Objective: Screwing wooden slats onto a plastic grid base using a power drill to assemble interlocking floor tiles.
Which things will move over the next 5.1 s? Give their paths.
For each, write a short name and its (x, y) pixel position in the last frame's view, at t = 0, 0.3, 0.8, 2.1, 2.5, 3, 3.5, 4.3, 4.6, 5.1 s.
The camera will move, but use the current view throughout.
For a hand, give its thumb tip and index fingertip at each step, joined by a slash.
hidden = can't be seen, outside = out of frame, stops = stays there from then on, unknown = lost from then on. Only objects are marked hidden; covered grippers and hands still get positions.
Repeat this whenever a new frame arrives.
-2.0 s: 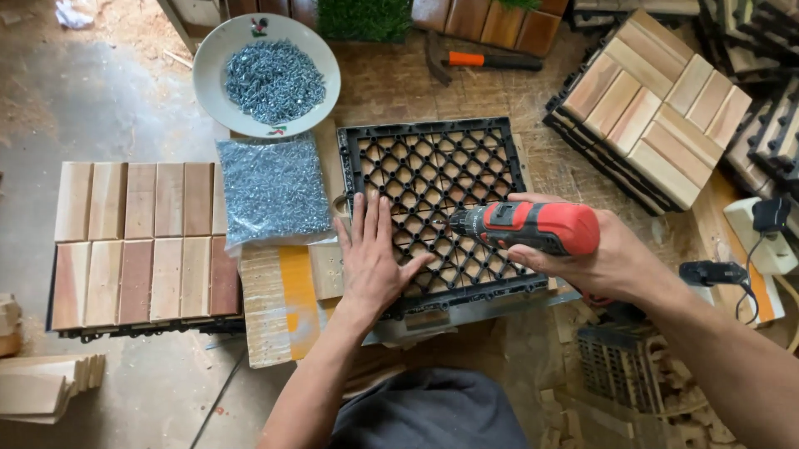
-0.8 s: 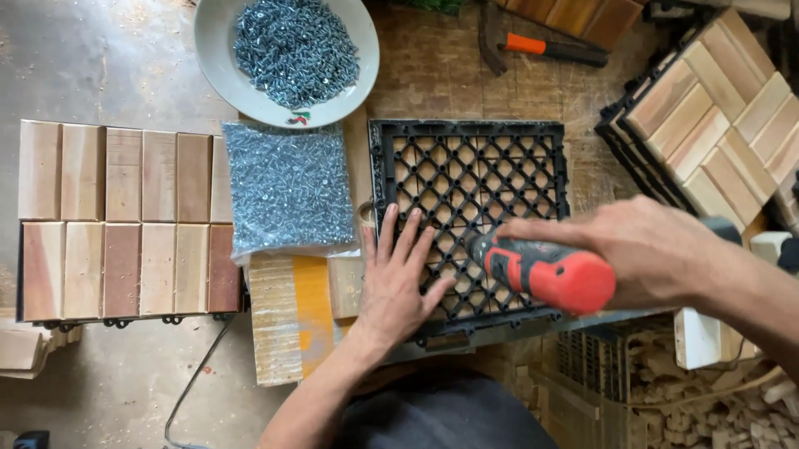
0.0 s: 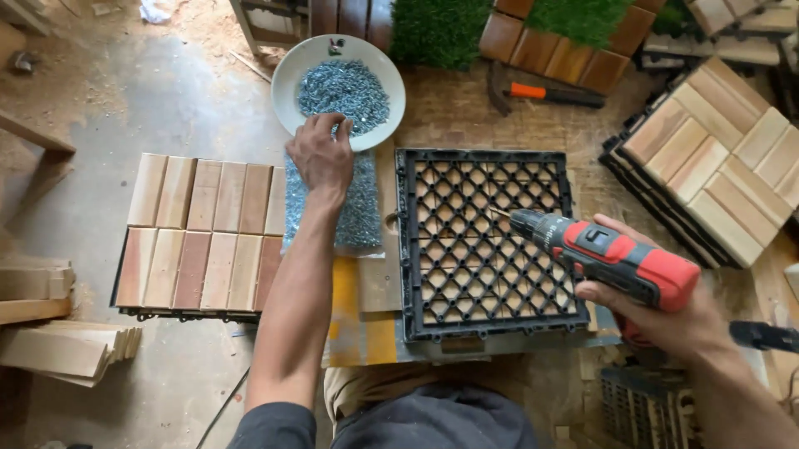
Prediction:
red and black cordless drill: (614, 262) (606, 291) (602, 332) (587, 298) (579, 288) (571, 284) (622, 311) (611, 357) (595, 344) (570, 324)
left hand: (348, 120)/(345, 120) (437, 229)/(430, 213) (433, 255)/(444, 254) (480, 308)/(441, 246) (477, 307)/(442, 247) (470, 303)/(440, 246) (354, 119)/(331, 100) (337, 109)/(336, 100) (338, 113)/(336, 103) (345, 116)/(333, 109)
right hand: (583, 294)/(600, 221) (585, 322)/(587, 247) (577, 360)/(578, 296) (566, 328)/(560, 279) (557, 320)/(545, 262) (553, 323)/(539, 285) (593, 348)/(593, 276) (584, 368)/(575, 355) (572, 357)/(565, 349) (548, 343)/(545, 329)

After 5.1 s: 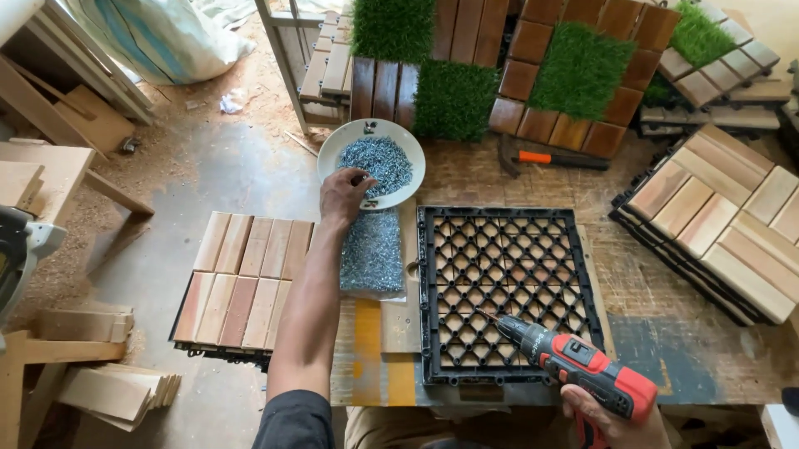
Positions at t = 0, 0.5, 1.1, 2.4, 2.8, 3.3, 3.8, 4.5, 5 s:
red and black cordless drill: (589, 372) (580, 376) (622, 388) outside (684, 325) (682, 314) (648, 273) (629, 289) (698, 355)
left hand: (377, 180)/(368, 175) (367, 177)/(359, 166) (431, 201)/(434, 203) (559, 331)/(561, 337) (499, 314)/(507, 304) (490, 311)/(498, 295) (502, 297)/(505, 288) (490, 304)/(503, 289) (509, 299)/(509, 292)
right hand: (567, 390)/(565, 377) (559, 401)/(557, 378) (595, 402)/(594, 383) outside/(685, 399) (654, 342)/(655, 322) (652, 328)/(651, 316) (616, 298)/(611, 277) (608, 317)/(597, 268) (659, 373)/(668, 358)

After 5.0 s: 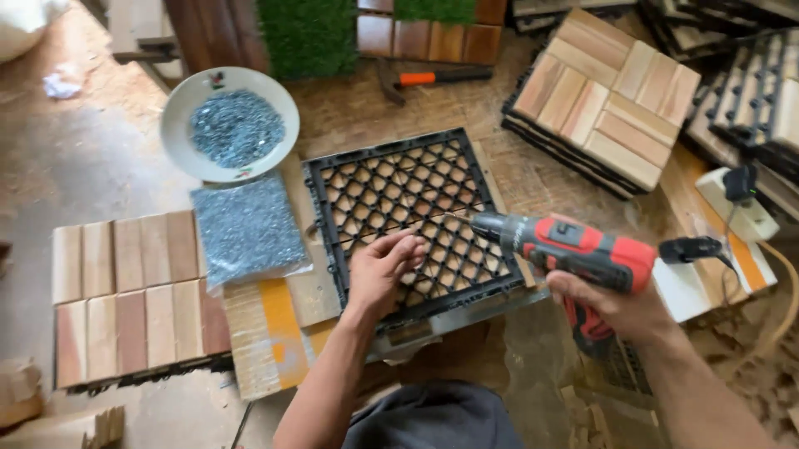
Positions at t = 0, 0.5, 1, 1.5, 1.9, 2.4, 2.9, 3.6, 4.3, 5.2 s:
red and black cordless drill: (581, 253) (551, 279) (563, 299) (529, 204) (488, 177) (471, 195) (545, 194) (530, 230) (541, 226) (541, 226)
left hand: (413, 243)/(415, 235) (408, 231)/(415, 231) (433, 252)/(439, 260) (408, 236)/(401, 240) (402, 231)/(400, 233) (393, 229)/(393, 229) (317, 238)/(324, 242) (312, 262)/(314, 263) (386, 234)/(378, 230) (410, 296)/(384, 251)
right hand: (550, 280)/(558, 262) (530, 307)/(529, 244) (547, 344)/(537, 256) (513, 244)/(521, 236) (464, 225)/(503, 226) (471, 239)/(461, 198) (533, 231)/(532, 160) (568, 238)/(521, 205) (394, 274)/(387, 236) (400, 293)/(391, 243)

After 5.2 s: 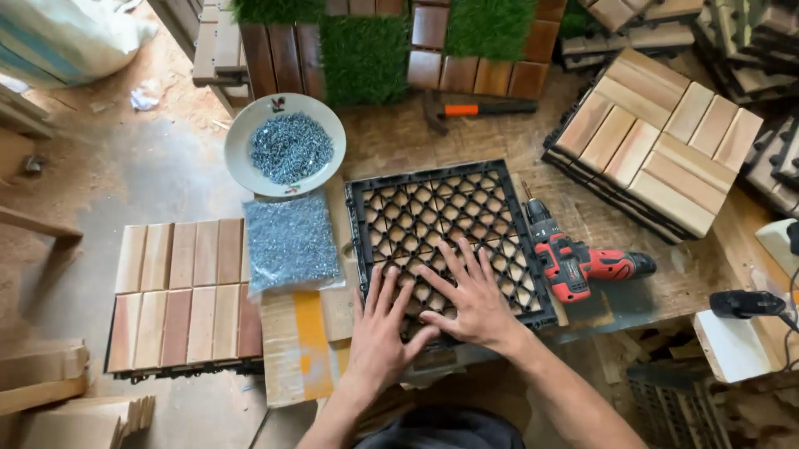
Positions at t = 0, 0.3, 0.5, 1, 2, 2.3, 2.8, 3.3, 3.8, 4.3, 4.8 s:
wooden slat tile with black plastic grid base: (444, 249) (445, 255) (442, 255) (438, 238) (442, 183) (449, 94) (453, 107) (449, 134) (440, 184) (488, 142) (470, 169)
left hand: (433, 320)/(411, 273) (425, 361)/(404, 290) (417, 358)/(412, 304) (412, 331)/(409, 293) (400, 209)/(375, 181) (383, 93)/(322, 52) (393, 134)/(359, 131) (384, 154)/(370, 157) (361, 208)/(354, 203) (436, 206)/(412, 176) (447, 285)/(430, 238)
right hand: (423, 316)/(418, 266) (470, 352)/(458, 290) (479, 348)/(464, 298) (473, 326)/(458, 284) (523, 194)/(515, 162) (544, 109)/(596, 63) (501, 134)/(515, 113) (537, 165)/(538, 138) (530, 214)/(521, 192) (626, 188)/(595, 142) (563, 230)/(513, 192)

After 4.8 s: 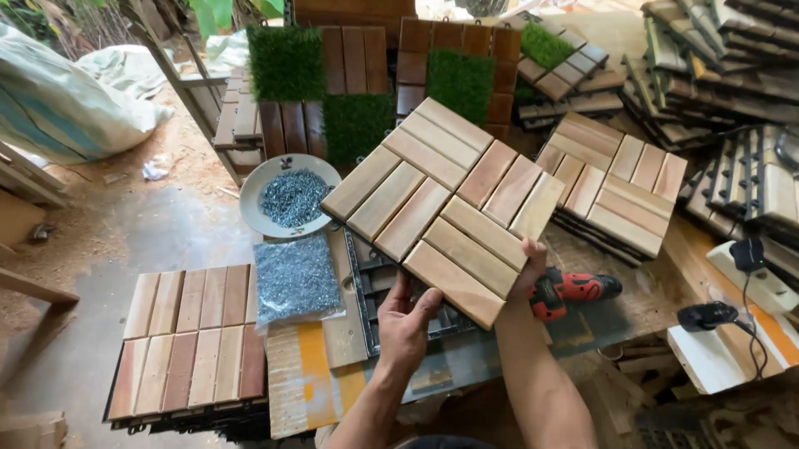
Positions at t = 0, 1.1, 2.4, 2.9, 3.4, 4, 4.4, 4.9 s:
wooden slat tile with black plastic grid base: (449, 197) (431, 211) (430, 241) (426, 221) (454, 228) (433, 216) (431, 217) (435, 203)
left hand: (436, 292)/(420, 257) (340, 235)/(352, 204) (352, 265)/(359, 231) (352, 264)/(353, 233) (360, 287)/(364, 262) (368, 279)/(353, 242) (362, 278)/(348, 242) (358, 260)/(352, 233)
right hand: (528, 241)/(486, 215) (537, 265)/(507, 241) (444, 346)/(446, 314) (469, 326)/(486, 278) (524, 283)/(524, 243) (518, 256)/(519, 205) (514, 258)/(516, 207) (517, 239)/(512, 195)

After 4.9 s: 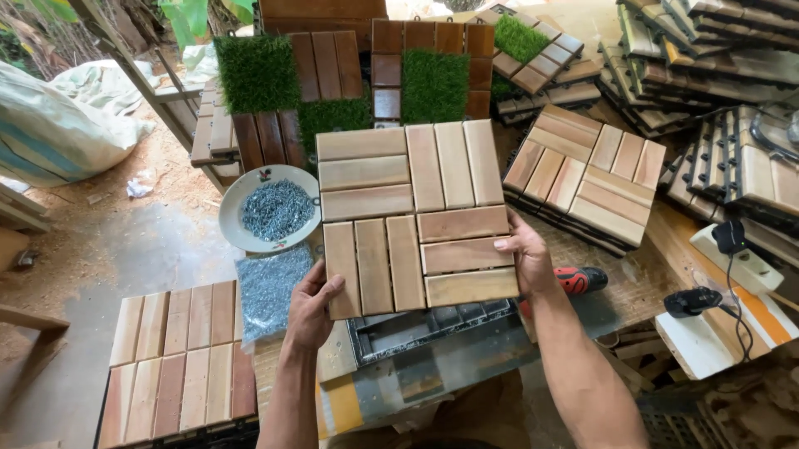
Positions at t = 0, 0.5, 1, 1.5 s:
wooden slat tile with black plastic grid base: (415, 215) (420, 214) (468, 209) (599, 197)
left hand: (340, 277)/(333, 249) (339, 257)/(344, 247) (384, 238)/(383, 222) (516, 199)/(516, 193)
right hand: (498, 246)/(492, 201) (494, 225)/(483, 202) (540, 239)/(536, 212) (667, 248)/(683, 237)

